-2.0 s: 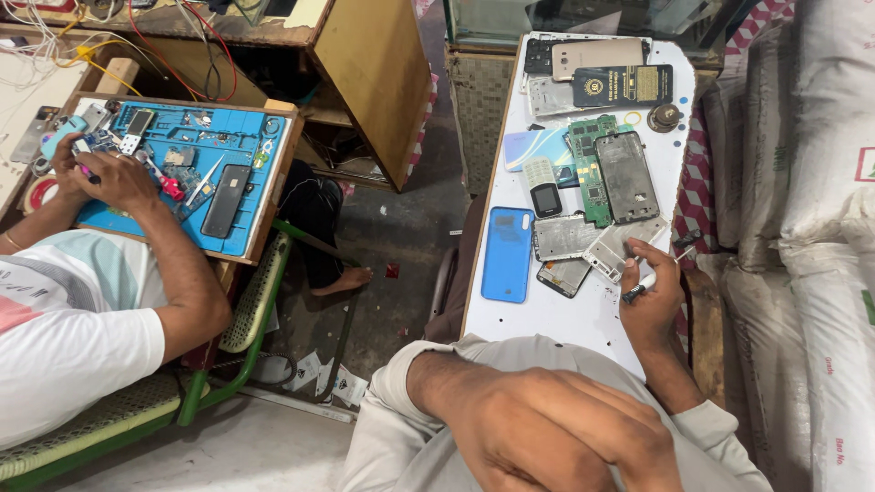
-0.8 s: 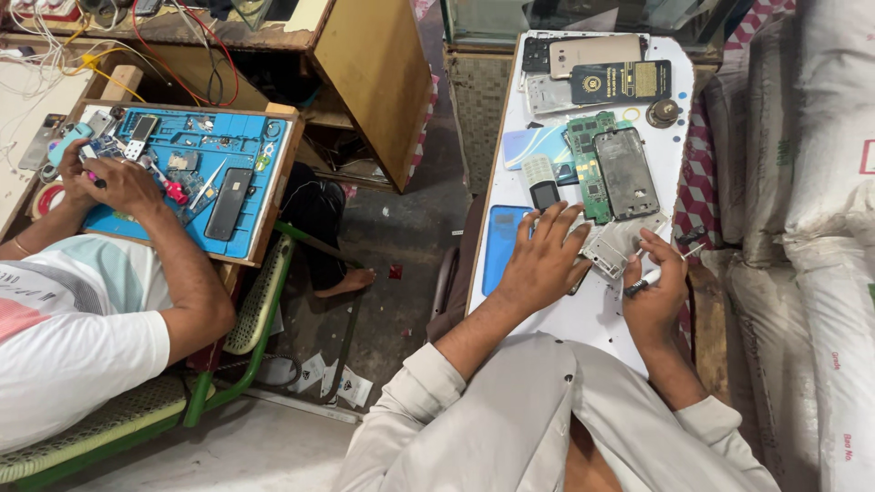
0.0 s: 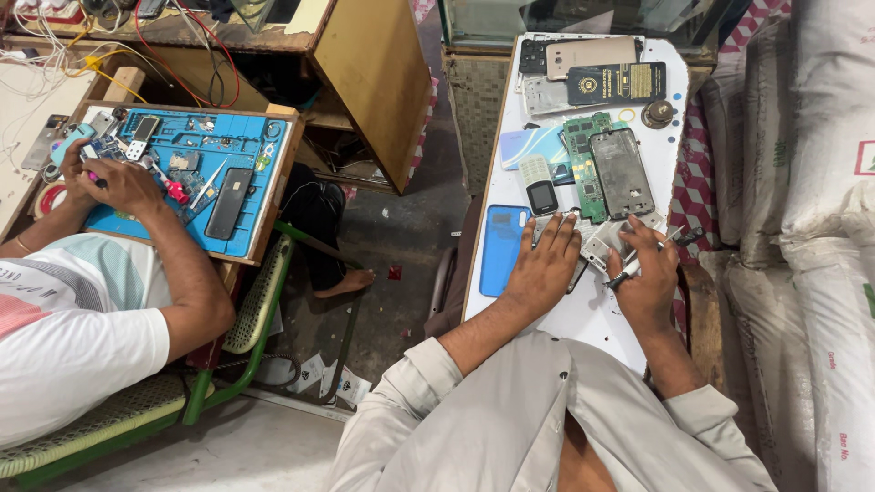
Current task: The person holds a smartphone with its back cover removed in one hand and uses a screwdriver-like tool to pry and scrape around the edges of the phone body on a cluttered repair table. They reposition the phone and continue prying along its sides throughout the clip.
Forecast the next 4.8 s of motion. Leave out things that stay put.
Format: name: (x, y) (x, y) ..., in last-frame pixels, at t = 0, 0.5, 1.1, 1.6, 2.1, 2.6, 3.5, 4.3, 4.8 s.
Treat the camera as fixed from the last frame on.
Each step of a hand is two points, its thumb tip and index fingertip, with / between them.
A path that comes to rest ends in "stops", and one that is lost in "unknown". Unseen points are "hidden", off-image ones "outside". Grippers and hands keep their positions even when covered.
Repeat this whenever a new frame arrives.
opened grey smartphone body: (563, 235) (563, 235) (563, 235) (563, 235) (563, 235) (566, 238) (578, 255) (568, 265) (589, 271)
white and black screwdriver: (640, 262) (650, 259) (649, 258) (649, 260) (650, 260) (636, 256) (637, 217) (653, 226) (660, 281)
silver-white phone plate: (618, 243) (618, 243) (618, 243) (618, 243) (618, 243) (611, 243) (616, 219) (623, 218) (626, 217)
worn grey phone chassis: (622, 174) (622, 174) (622, 174) (622, 174) (622, 174) (622, 174) (621, 151) stops
left hand: (566, 257)/(573, 233) (565, 257)/(574, 231) (555, 252)/(564, 225) (558, 256)/(566, 235) (558, 259)/(567, 238) (561, 270)/(568, 251) (560, 288)/(564, 276) (539, 299)/(527, 296) (559, 301)/(544, 297)
right hand: (611, 254)/(623, 235) (623, 249)/(631, 234) (622, 249)/(632, 234) (622, 250)/(632, 234) (623, 251)/(633, 235) (607, 248)/(618, 230) (613, 219)/(622, 196) (625, 221)/(638, 203) (633, 262)/(631, 247)

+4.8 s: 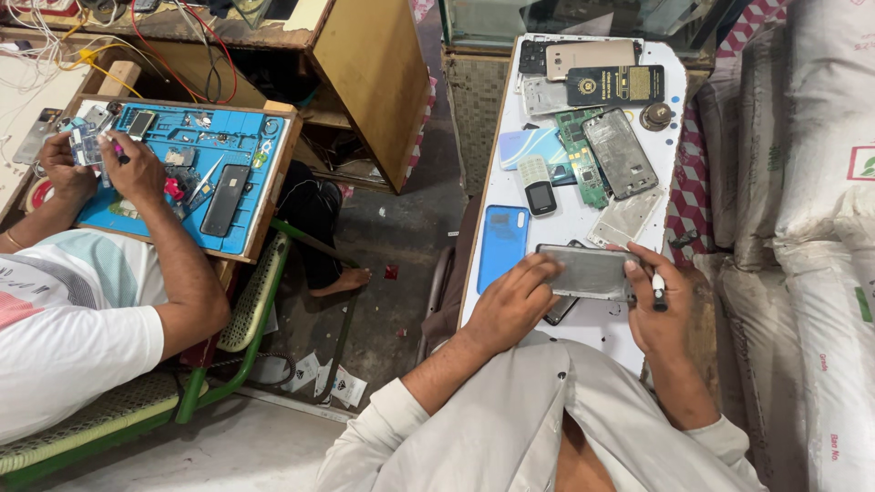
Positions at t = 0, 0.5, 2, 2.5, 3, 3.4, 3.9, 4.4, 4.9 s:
white and black screwdriver: (658, 283) (662, 281) (648, 276) (648, 278) (645, 278) (645, 279) (662, 280) (663, 281) (655, 303)
left hand: (557, 302)/(542, 297) (580, 292)/(591, 260) (571, 286)/(585, 255) (568, 276)/(583, 249) (559, 267)/(580, 249) (557, 262)/(581, 250) (555, 256)/(577, 245) stops
right hand: (631, 264)/(629, 249) (638, 258)/(636, 245) (627, 255)/(630, 241) (627, 255)/(630, 242) (625, 255)/(628, 241) (628, 256)/(631, 238) (647, 257)/(652, 237) (648, 260)/(656, 239) (658, 291)/(626, 262)

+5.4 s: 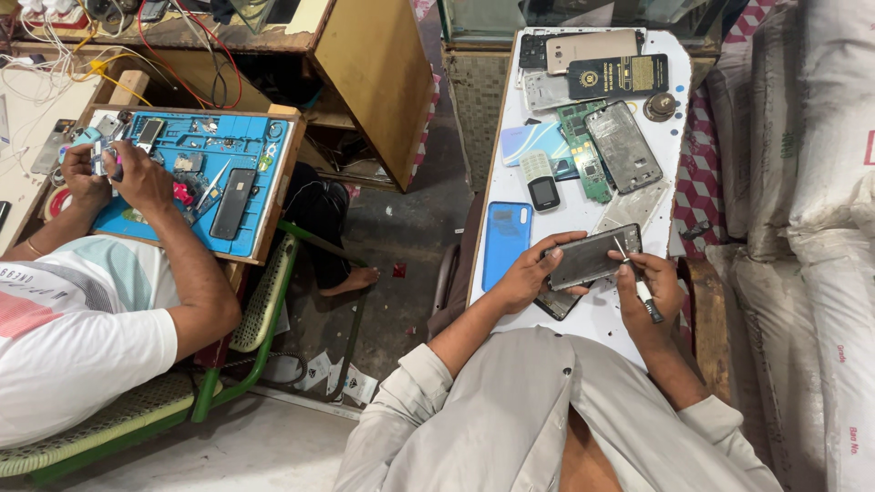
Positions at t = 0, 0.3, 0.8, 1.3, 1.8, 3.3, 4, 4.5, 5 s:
right hand: (623, 268)/(632, 256) (620, 267)/(627, 255) (620, 266)/(623, 253) (622, 267)/(623, 254) (619, 269)/(627, 254) (610, 269)/(610, 259) stops

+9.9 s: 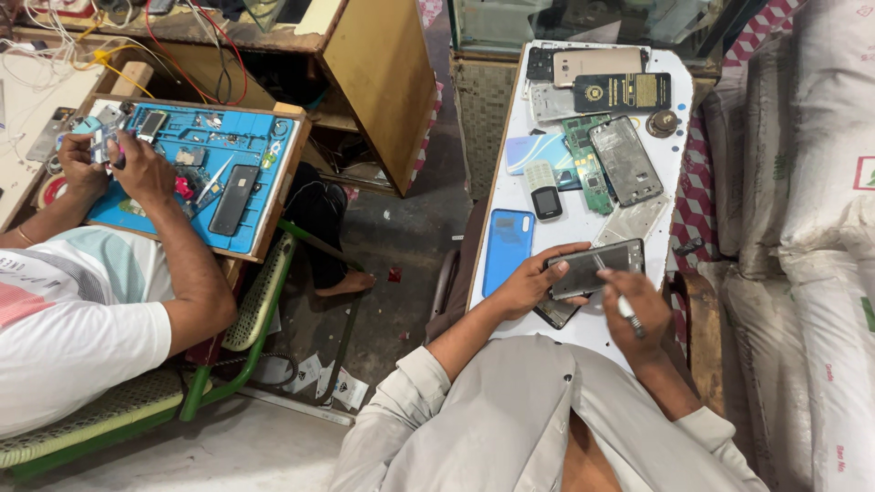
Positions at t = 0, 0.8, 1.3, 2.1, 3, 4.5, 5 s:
white and black screwdriver: (622, 302) (622, 301) (625, 301) (615, 303) (637, 297) (646, 292) (664, 302)
right hand: (604, 286)/(603, 273) (608, 282)/(606, 270) (608, 282)/(607, 270) (605, 285)/(602, 273) (620, 281)/(623, 267) (635, 267)/(637, 256) (657, 268)/(647, 272)

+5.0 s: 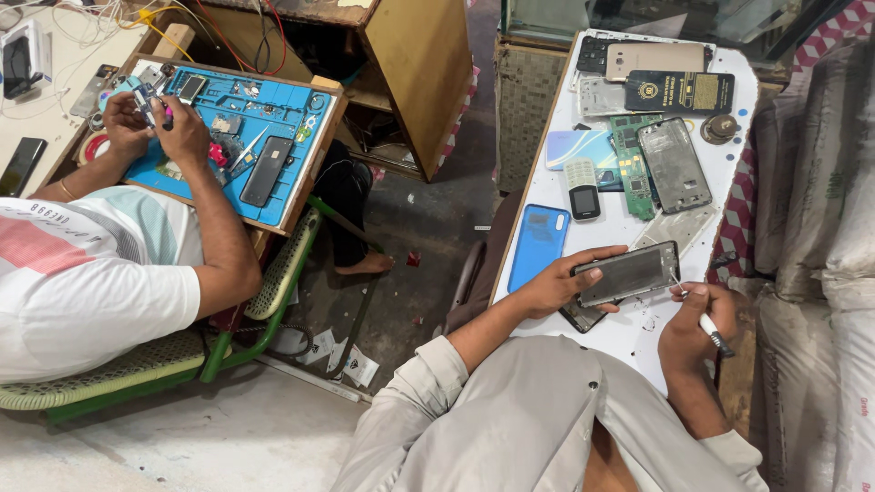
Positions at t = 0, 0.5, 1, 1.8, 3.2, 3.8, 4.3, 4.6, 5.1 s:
white and black screwdriver: (704, 321) (691, 326) (680, 326) (668, 330) (677, 330) (678, 331) (680, 329) (676, 329) (667, 335)
right hand: (700, 285)/(689, 287) (680, 290)/(664, 299) (666, 288)/(651, 300) (651, 297)/(637, 300) (666, 290)/(649, 303) (667, 290)/(647, 307) (668, 290)/(649, 310) (665, 290)/(651, 311) (653, 296)/(646, 316)

